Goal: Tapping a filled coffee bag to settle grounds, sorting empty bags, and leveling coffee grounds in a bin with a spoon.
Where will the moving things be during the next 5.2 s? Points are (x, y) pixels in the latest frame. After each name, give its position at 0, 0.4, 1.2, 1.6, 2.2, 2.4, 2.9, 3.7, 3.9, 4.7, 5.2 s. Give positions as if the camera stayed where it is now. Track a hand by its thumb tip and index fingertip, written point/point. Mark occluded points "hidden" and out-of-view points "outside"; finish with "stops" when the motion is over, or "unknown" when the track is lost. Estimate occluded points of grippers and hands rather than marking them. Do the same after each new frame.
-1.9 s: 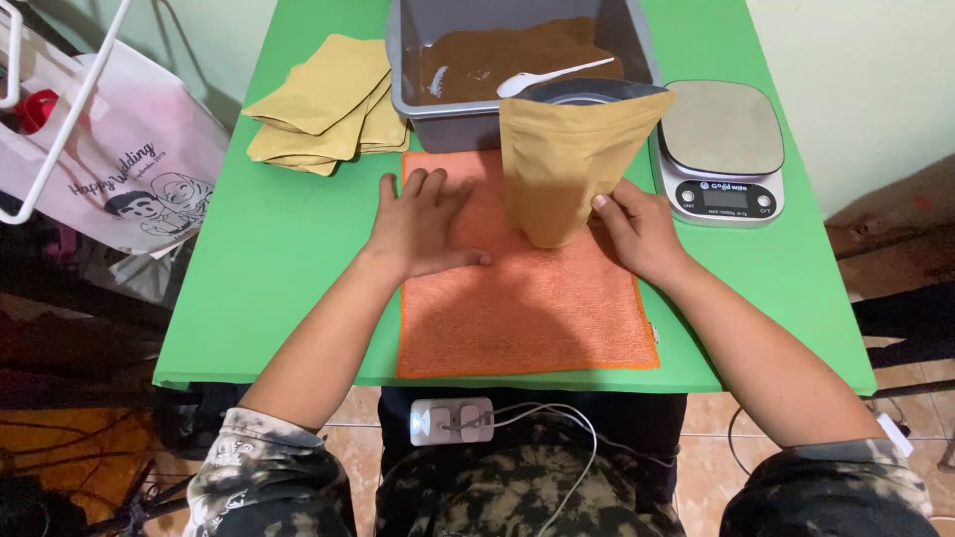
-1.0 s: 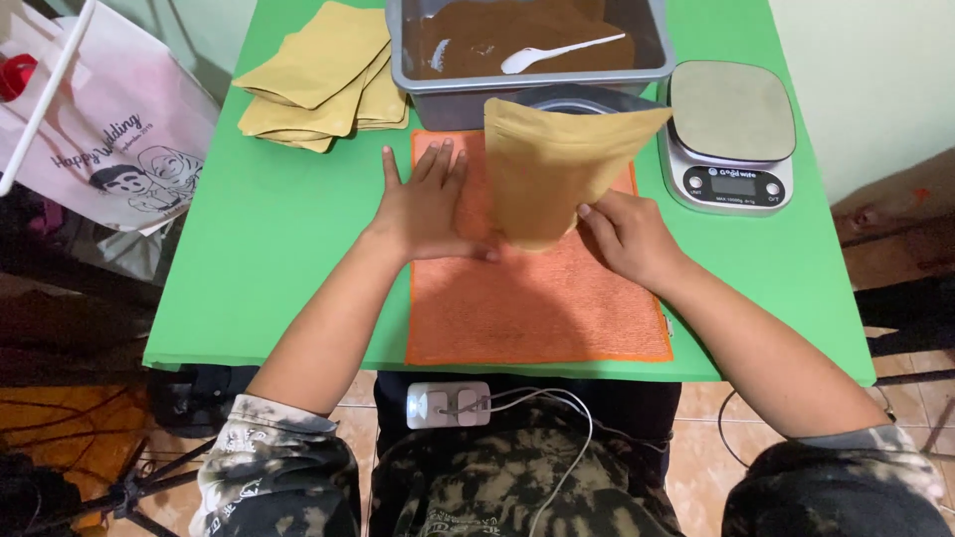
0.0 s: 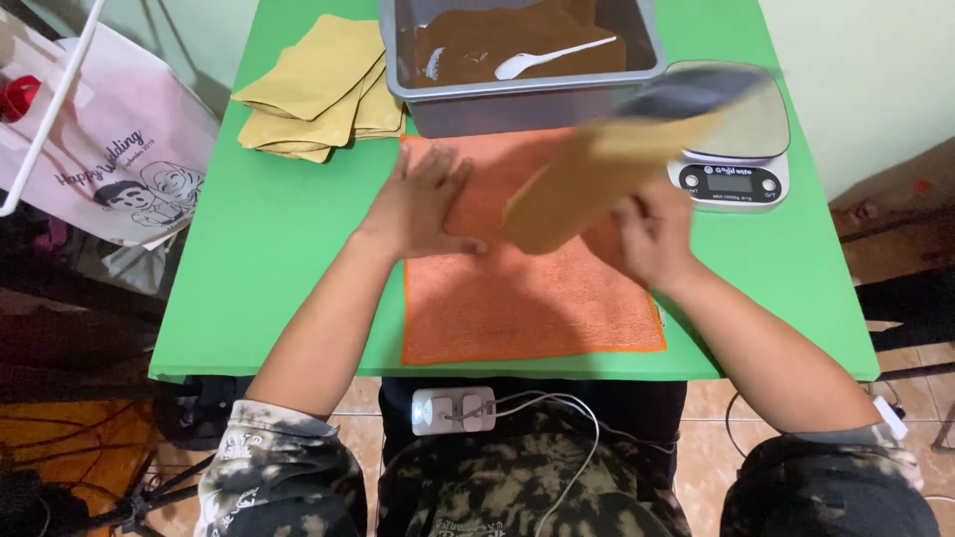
filled kraft paper coffee pouch: (627, 161) (563, 169) (713, 117) (617, 142) (541, 176) (537, 176) (523, 180) (669, 134) (533, 176) (614, 130) (617, 126)
left hand: (484, 253)/(472, 160) (484, 268)/(469, 160) (513, 275)/(505, 166) (493, 265)/(473, 161) (500, 249)/(480, 224) (495, 236)/(476, 238) (491, 237)/(483, 219) (494, 263)/(474, 166) (497, 264)/(472, 169) (489, 274)/(475, 167) (492, 275)/(477, 170)
right hand: (614, 194)/(622, 212) (592, 198)/(594, 216) (681, 160)/(670, 162) (618, 179)/(614, 193) (565, 228)/(573, 219) (572, 216)/(579, 218) (582, 214)/(571, 225) (618, 207)/(609, 210) (559, 222)/(559, 226) (597, 197)/(598, 223) (603, 193)/(595, 203)

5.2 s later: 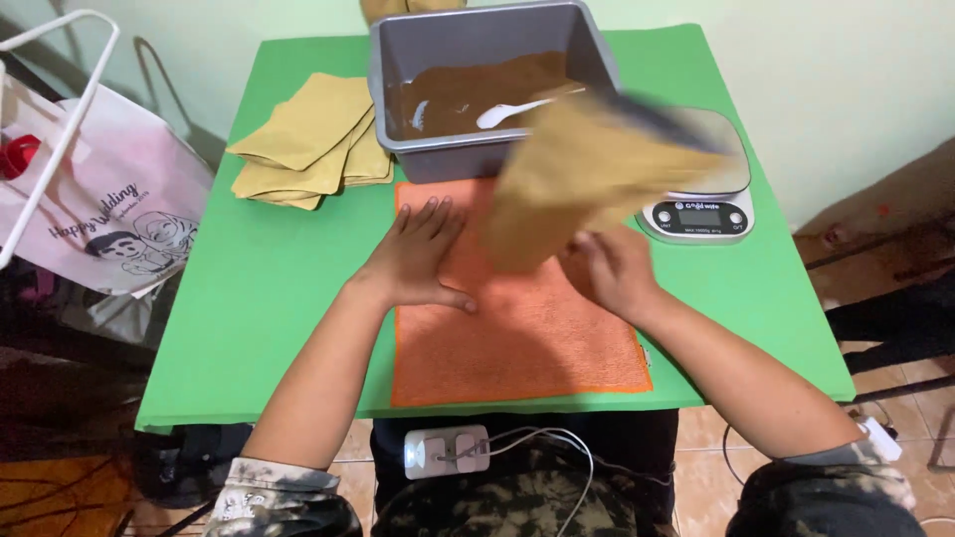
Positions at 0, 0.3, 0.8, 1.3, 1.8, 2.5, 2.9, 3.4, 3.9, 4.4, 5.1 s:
filled kraft paper coffee pouch: (589, 176) (518, 218) (526, 212) (522, 210) (456, 153) (532, 236) (557, 230) (532, 235) (547, 227) (507, 239) (529, 233)
left hand: (479, 317)/(463, 218) (478, 319)/(459, 223) (477, 318)/(462, 224) (474, 269)/(462, 271) (450, 247)/(460, 254) (482, 286)/(477, 287) (479, 279)/(474, 276) (474, 268)/(473, 263) (464, 260)/(469, 261) (470, 271)/(457, 277) (465, 262)/(474, 271)
right hand: (581, 237)/(574, 247) (552, 260)/(546, 271) (559, 262)/(559, 274) (558, 253)/(548, 252) (595, 224)/(597, 194) (594, 229)/(581, 204) (593, 238)/(571, 220) (576, 225)/(549, 219) (569, 223)/(568, 236) (574, 239)/(566, 223) (711, 180)/(705, 148)

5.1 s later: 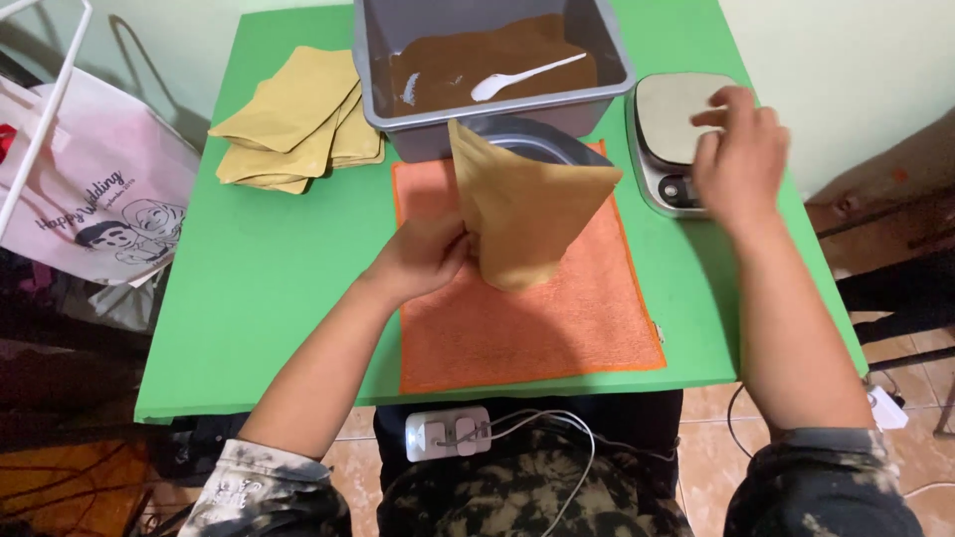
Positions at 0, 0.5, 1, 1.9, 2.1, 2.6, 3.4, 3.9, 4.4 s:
filled kraft paper coffee pouch: (525, 204) (524, 207) (524, 206) (525, 205) (518, 207) (519, 207) (520, 200) (520, 198) (503, 199)
left hand: (459, 237)/(468, 246) (457, 240)/(461, 243) (455, 243)/(456, 241) (480, 281)/(460, 209) (483, 287)/(458, 208) (500, 299)/(486, 242) (499, 299)/(466, 259) (497, 287)/(490, 242) (489, 289)/(477, 246)
right hand: (720, 141)/(714, 106) (737, 143)/(707, 121) (735, 145)/(707, 127) (562, 253)/(582, 256) (550, 257)/(565, 258) (562, 272)/(584, 242) (610, 414)/(605, 420) (685, 438)/(645, 423) (538, 249)/(545, 242)

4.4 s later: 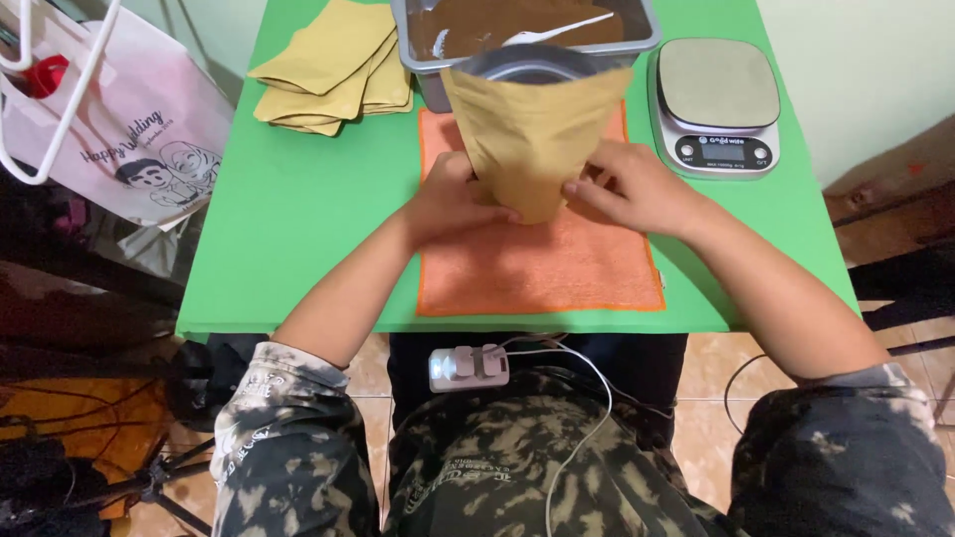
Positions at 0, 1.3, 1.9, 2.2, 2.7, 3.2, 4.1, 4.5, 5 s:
filled kraft paper coffee pouch: (534, 137) (551, 128) (537, 141) (622, 80) (555, 142) (544, 139) (543, 140) (527, 117) (493, 65)
left hand: (514, 225)/(505, 185) (496, 254)/(490, 157) (505, 252)/(491, 152) (497, 248)/(493, 150) (510, 187)/(501, 194) (495, 186)/(486, 187) (481, 170)/(472, 180) (486, 176)/(474, 173) (506, 154)/(490, 167)
right hand: (565, 186)/(571, 180) (582, 178)/(586, 185) (582, 184)/(573, 193) (606, 157)/(596, 173) (584, 196)/(592, 197) (588, 174)/(593, 171) (584, 187)/(588, 195) (586, 198)/(580, 189) (585, 198)/(580, 189)

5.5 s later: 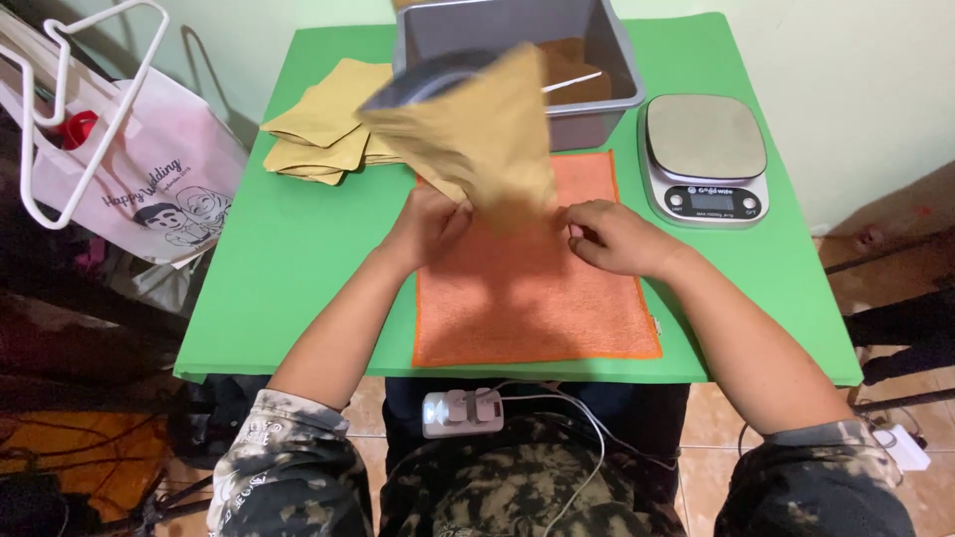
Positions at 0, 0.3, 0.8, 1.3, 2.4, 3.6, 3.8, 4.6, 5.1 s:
filled kraft paper coffee pouch: (477, 134) (538, 177) (518, 175) (518, 175) (525, 189) (534, 190) (555, 163) (541, 180) (533, 186)
left hand: (473, 204)/(448, 229) (480, 226)/(473, 237) (478, 237)/(461, 244) (487, 236)/(463, 242) (482, 235)/(470, 242) (493, 277)/(490, 192) (492, 289)/(483, 190) (488, 288)/(480, 191) (496, 258)/(506, 209)
right hand: (571, 247)/(568, 238) (571, 245)/(571, 241) (572, 253)/(573, 237) (558, 221)/(557, 200) (554, 232)/(567, 238) (556, 243)/(556, 247) (568, 231)/(560, 227) (562, 238)/(563, 242) (598, 132)/(601, 86)

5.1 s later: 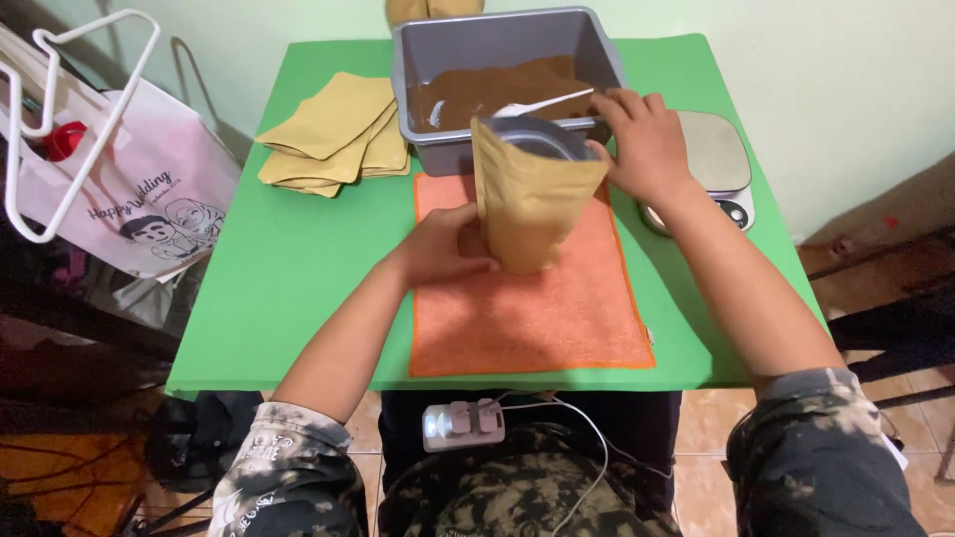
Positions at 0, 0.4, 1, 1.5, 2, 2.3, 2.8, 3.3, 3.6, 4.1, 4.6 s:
filled kraft paper coffee pouch: (531, 197) (523, 201) (530, 210) (530, 210) (530, 210) (526, 177) (544, 201) (580, 147) (535, 188) (615, 144) (535, 213)
left hand: (494, 267)/(503, 219) (489, 287)/(488, 215) (491, 313)/(504, 222) (487, 323)/(500, 226) (496, 321)/(488, 226) (507, 298)/(505, 218) (488, 301)/(483, 207) (480, 309)/(473, 202) (502, 292)/(496, 194) (514, 309)/(510, 220) (497, 307)/(492, 206)
right hand: (590, 145)/(592, 102) (612, 147)/(602, 142) (619, 142)/(610, 137) (574, 281)/(564, 242) (576, 277)/(575, 230) (567, 220)/(560, 220) (567, 239)/(577, 256) (565, 203)/(573, 212) (559, 242)/(564, 236) (619, 183)/(614, 195) (565, 244)/(570, 258)

